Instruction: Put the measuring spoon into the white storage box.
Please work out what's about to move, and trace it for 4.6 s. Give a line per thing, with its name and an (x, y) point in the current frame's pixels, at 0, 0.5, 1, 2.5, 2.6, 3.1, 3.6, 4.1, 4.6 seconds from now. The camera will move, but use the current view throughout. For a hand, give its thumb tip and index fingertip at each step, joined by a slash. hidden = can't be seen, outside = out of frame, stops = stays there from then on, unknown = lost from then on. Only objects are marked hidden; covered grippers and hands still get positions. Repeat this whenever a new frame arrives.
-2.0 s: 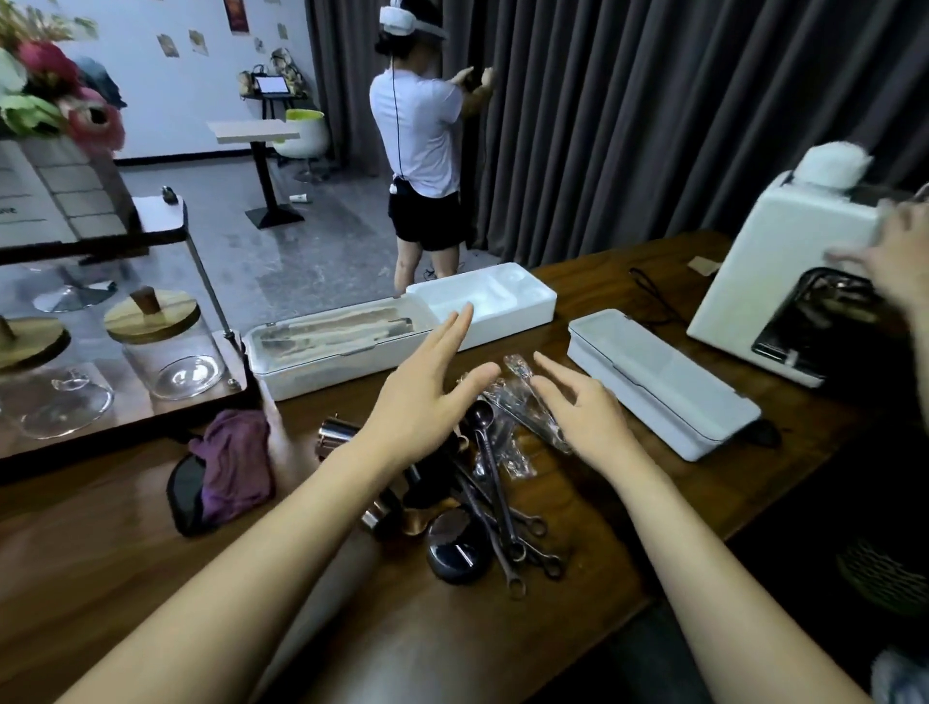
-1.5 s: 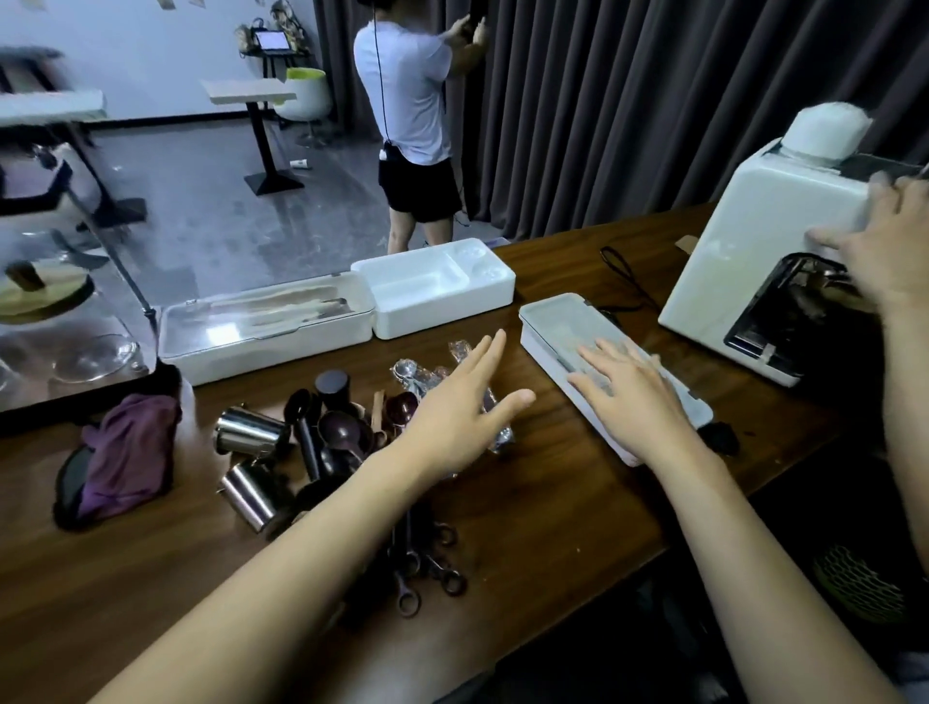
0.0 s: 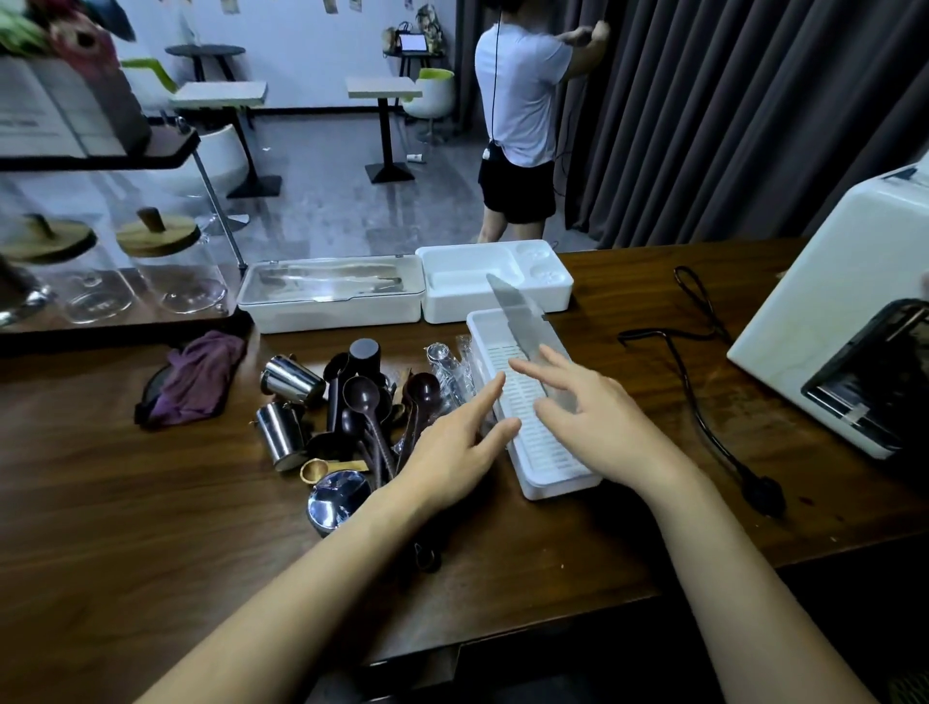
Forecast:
plastic-wrapped metal measuring spoon: hidden hidden hidden (480, 341) (472, 333) (554, 372) stops
left hand: (515, 415)/(503, 365) (519, 415)/(504, 363) (482, 414)/(473, 360) (466, 366)/(470, 355) (463, 357)/(464, 343) (548, 383)/(541, 367) (559, 408)/(554, 391) (440, 373)/(450, 348) (460, 381)/(450, 358)
right hand: (534, 393)/(506, 349) (611, 417)/(614, 371) (567, 455)/(616, 385) (564, 456)/(625, 388) stops

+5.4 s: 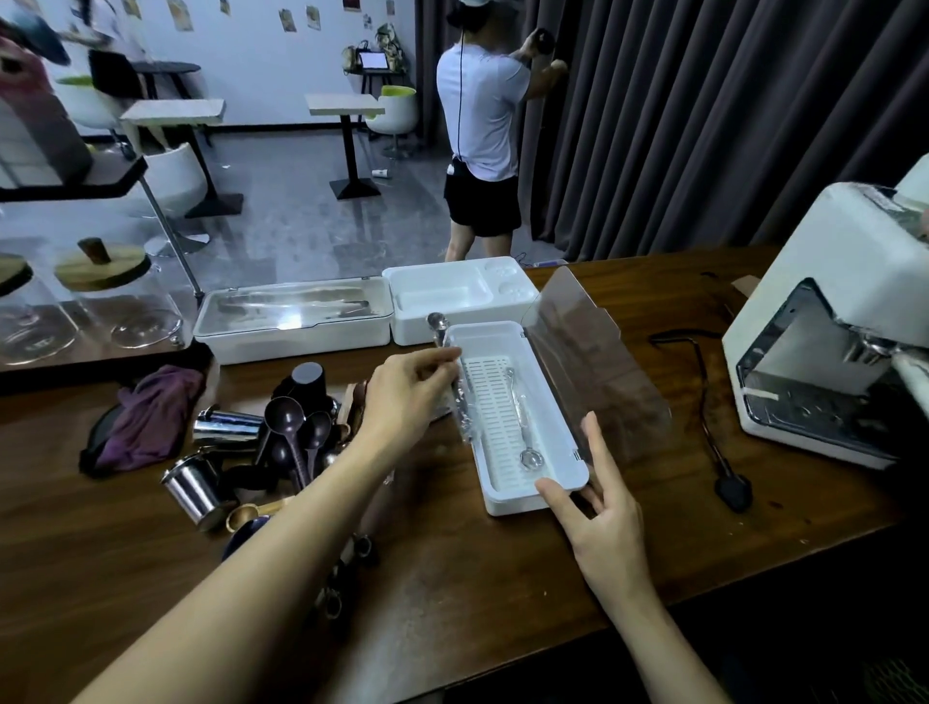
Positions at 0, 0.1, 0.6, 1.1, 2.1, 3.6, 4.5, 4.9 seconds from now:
plastic-wrapped metal measuring spoon: (451, 375) (483, 381) (510, 415) (502, 431) stops
plastic-wrapped metal measuring spoon: hidden hidden hidden hidden (391, 410) (418, 346) (484, 424) (480, 415)
left hand: (451, 362)/(458, 351) (483, 368)/(485, 356) (515, 413)/(516, 400) (476, 379)/(484, 369) (412, 398)/(402, 386) (417, 343)/(427, 315) (498, 389)/(493, 362) (430, 416)/(427, 374)

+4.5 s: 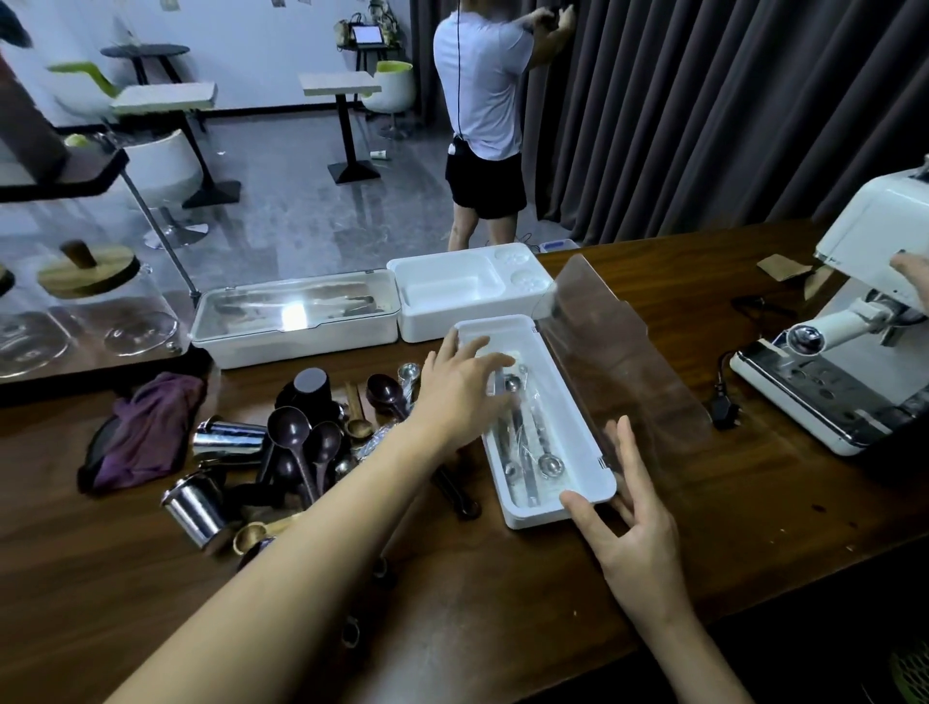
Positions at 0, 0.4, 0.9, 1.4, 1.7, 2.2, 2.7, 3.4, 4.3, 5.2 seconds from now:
plastic-wrapped metal measuring spoon: (424, 418) (424, 418) (413, 422) (421, 413) (430, 401) (429, 389) (409, 382) (472, 377) (516, 440) (516, 440)
plastic-wrapped metal measuring spoon: (406, 392) (406, 392) (406, 392) (406, 392) (406, 392) (406, 392) (406, 392) (406, 392) (406, 392) (413, 416)
left hand: (516, 391)/(509, 360) (444, 420)/(439, 375) (429, 461)/(422, 401) (424, 401)/(446, 371) (415, 403)/(448, 374) (421, 383)/(442, 370) (400, 362)/(425, 352) (461, 360)/(465, 319) (469, 374)/(490, 354) (422, 401)/(419, 372)

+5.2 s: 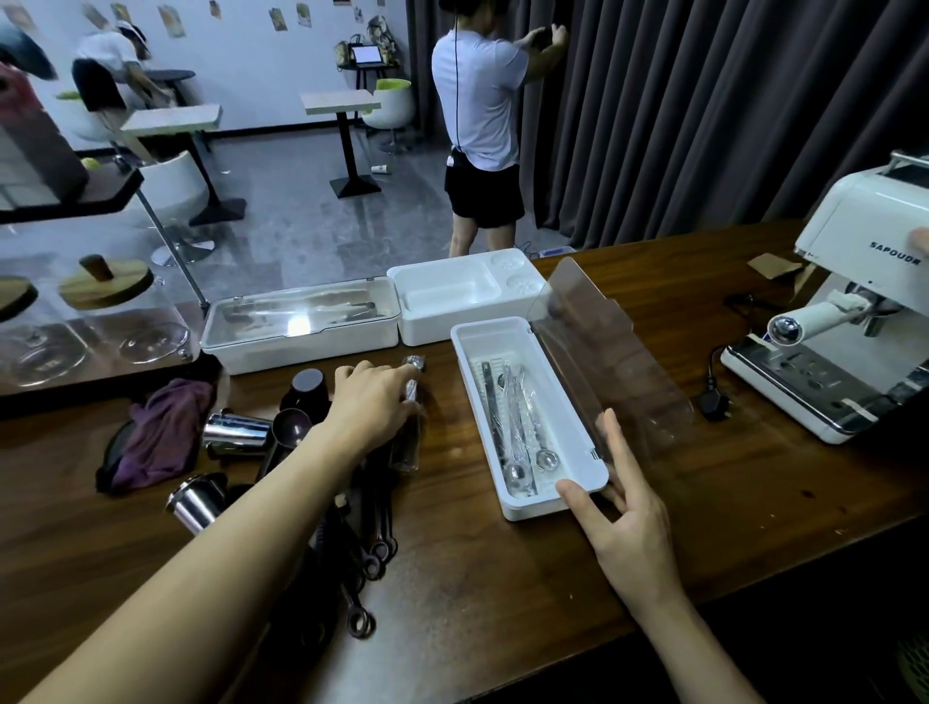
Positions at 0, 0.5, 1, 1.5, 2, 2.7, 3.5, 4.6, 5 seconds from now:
white storage box with clear hinged lid: (527, 417) (529, 416) (529, 418) (524, 417) (521, 418) (476, 418) (481, 415) (521, 413) (525, 379)
plastic-wrapped metal measuring spoon: (411, 409) (425, 406) (485, 389) (491, 405) (494, 427) (458, 424) hidden hidden hidden
left hand: (421, 400)/(418, 373) (428, 387)/(433, 376) (488, 367)/(480, 350) (511, 408)/(499, 378) (496, 411)/(491, 429) (457, 424)/(424, 380) (449, 389)/(417, 342) (429, 382)/(427, 352) (433, 363)/(424, 333)
right hand: (562, 489)/(607, 411) (561, 488)/(607, 412) (563, 489)/(608, 411) (559, 489)/(604, 411) (560, 492)/(600, 413) (514, 488)/(535, 407) (519, 482)/(511, 495) (603, 474)/(617, 441) (583, 414)/(630, 398)

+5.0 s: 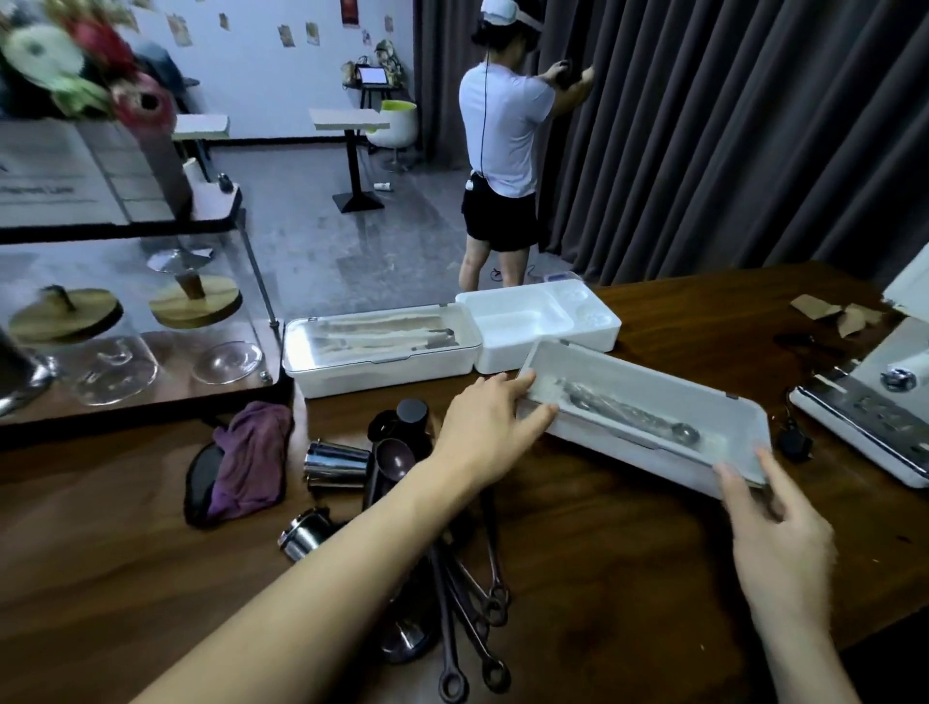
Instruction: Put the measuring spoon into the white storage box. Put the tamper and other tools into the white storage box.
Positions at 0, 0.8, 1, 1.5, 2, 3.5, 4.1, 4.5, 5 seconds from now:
white storage box with clear hinged lid: (643, 418) (377, 310) stops
white compartment tray: (539, 321) (539, 321) (539, 321) (539, 321) (539, 321) (539, 321) (547, 320) (565, 322) (572, 338)
left hand: (554, 399)/(531, 366) (289, 350)/(273, 308) (294, 352)/(276, 304) (331, 368)/(277, 301) (307, 365)/(252, 301) (545, 364)/(497, 329) (546, 363)/(515, 340) (549, 361)/(521, 336) (567, 377)/(518, 331)
right hand: (721, 459)/(755, 443) (441, 310)/(463, 285) (446, 321)/(469, 288) (429, 343)/(471, 288) (469, 358)/(507, 297) (599, 332)/(617, 305) (604, 325)/(617, 308) (624, 327)/(634, 316) (626, 351)/(652, 326)

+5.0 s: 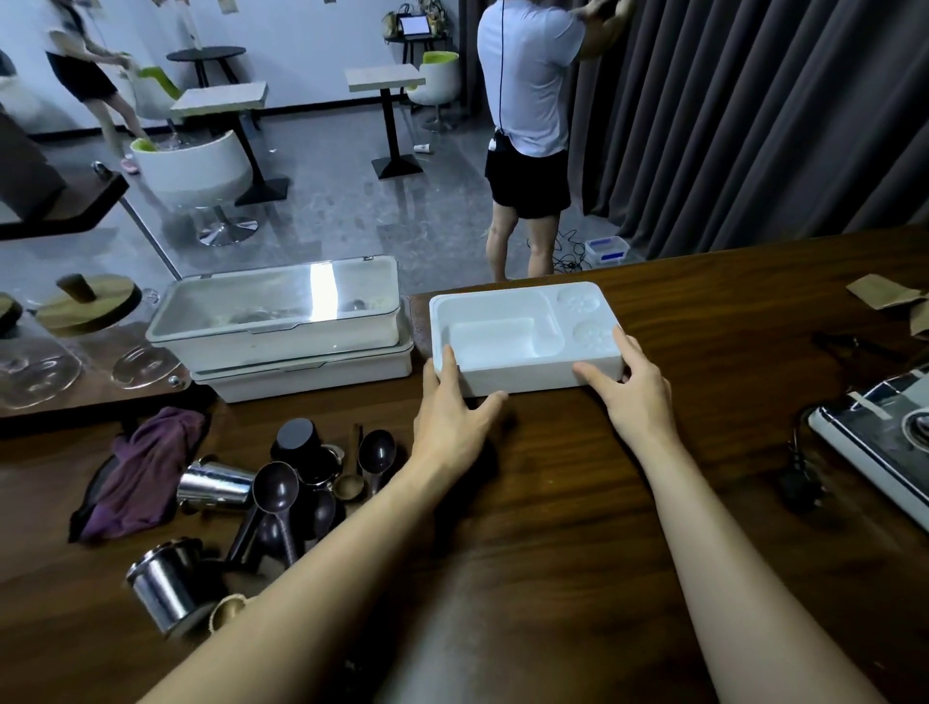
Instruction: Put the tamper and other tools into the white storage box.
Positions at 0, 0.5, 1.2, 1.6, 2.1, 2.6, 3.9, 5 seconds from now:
white compartment tray: (525, 338) (524, 438) (480, 486) (481, 481) (481, 481) (482, 478) (476, 475) (475, 478)
black-handled coffee tamper: (300, 447) (300, 447) (300, 447) (300, 447) (300, 447) (291, 430) (556, 393) (562, 400)
left hand: (501, 390)/(451, 333) (488, 520)/(425, 432) (424, 579)/(363, 482) (389, 535)/(322, 456) (285, 452)/(276, 398) (303, 431)/(299, 387) (567, 384)/(568, 337) (565, 396)/(576, 346)
right hand: (581, 358)/(623, 324) (587, 484)/(648, 438) (536, 552)/(607, 483) (487, 536)/(543, 449) (528, 540)/(618, 459) (539, 533)/(621, 465) (537, 530)/(614, 461) (540, 537)/(614, 461)

